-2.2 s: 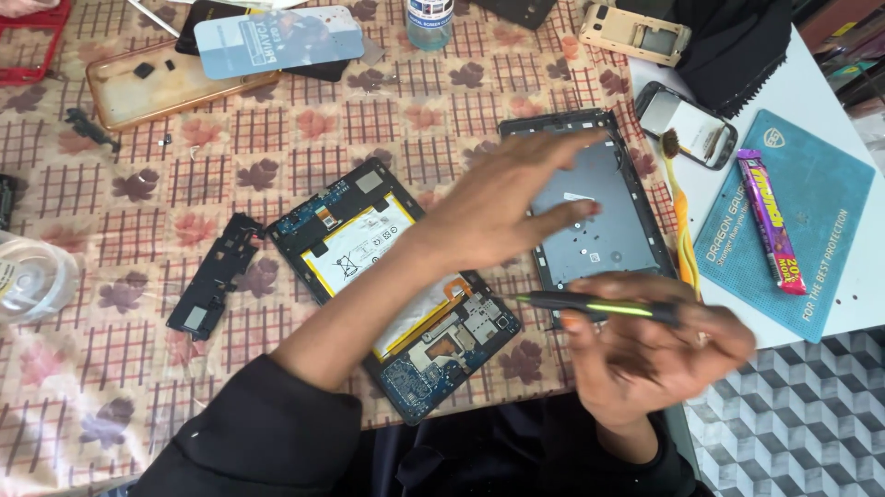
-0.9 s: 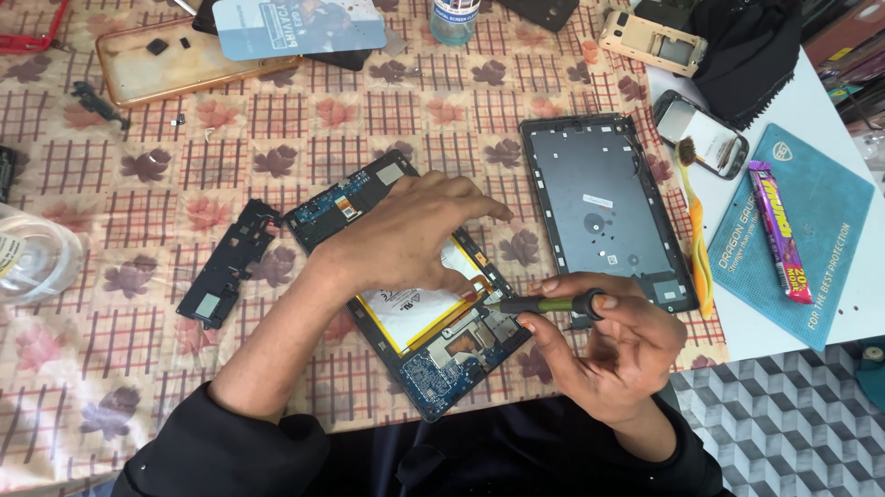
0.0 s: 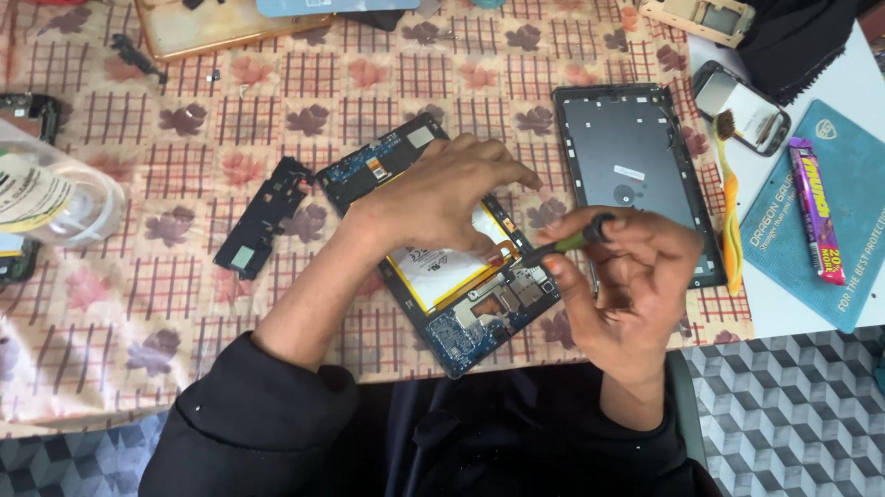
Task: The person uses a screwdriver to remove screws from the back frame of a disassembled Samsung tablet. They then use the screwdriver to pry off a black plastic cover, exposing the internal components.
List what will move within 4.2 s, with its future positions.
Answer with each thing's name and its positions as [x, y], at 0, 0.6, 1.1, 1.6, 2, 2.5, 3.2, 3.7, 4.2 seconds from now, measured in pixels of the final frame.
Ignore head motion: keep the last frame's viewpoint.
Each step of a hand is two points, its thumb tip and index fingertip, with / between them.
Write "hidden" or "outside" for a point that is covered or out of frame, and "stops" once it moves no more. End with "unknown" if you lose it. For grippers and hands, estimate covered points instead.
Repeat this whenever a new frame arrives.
black and green screwdriver: [559, 243] [559, 249] [570, 248] [572, 249] [586, 248] [644, 284] [542, 299] [605, 304] [592, 297]
left hand: [483, 268]/[525, 182] [488, 265]/[532, 185] [483, 230]/[539, 204] [493, 257]/[507, 247] [494, 278]/[510, 265] [539, 250]/[546, 240] [510, 178]/[532, 155] [499, 291]/[529, 268] [499, 293]/[526, 273]
right hand: [545, 265]/[609, 220] [547, 263]/[618, 226] [536, 270]/[611, 222] [543, 275]/[624, 227] [561, 268]/[650, 229] [616, 281]/[765, 303] [510, 313]/[601, 273] [571, 315]/[680, 292] [554, 309]/[659, 279]

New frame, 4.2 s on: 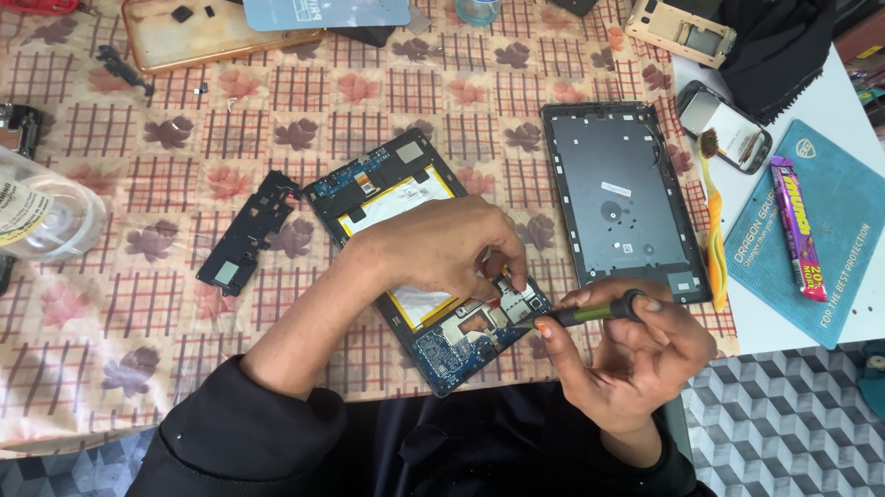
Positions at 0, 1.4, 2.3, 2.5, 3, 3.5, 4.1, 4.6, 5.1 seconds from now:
left hand: [490, 307]/[516, 288] [494, 308]/[516, 282] [503, 317]/[506, 293] [502, 316]/[502, 294] [502, 317]/[501, 300] [499, 314]/[509, 308] [499, 327]/[513, 311] stops
right hand: [544, 325]/[645, 297] [543, 330]/[623, 288] [566, 349]/[632, 308] [574, 347]/[643, 305] [572, 348]/[655, 314] [577, 339]/[650, 309] [576, 334]/[650, 301] [567, 337]/[652, 303] [560, 348]/[643, 316]

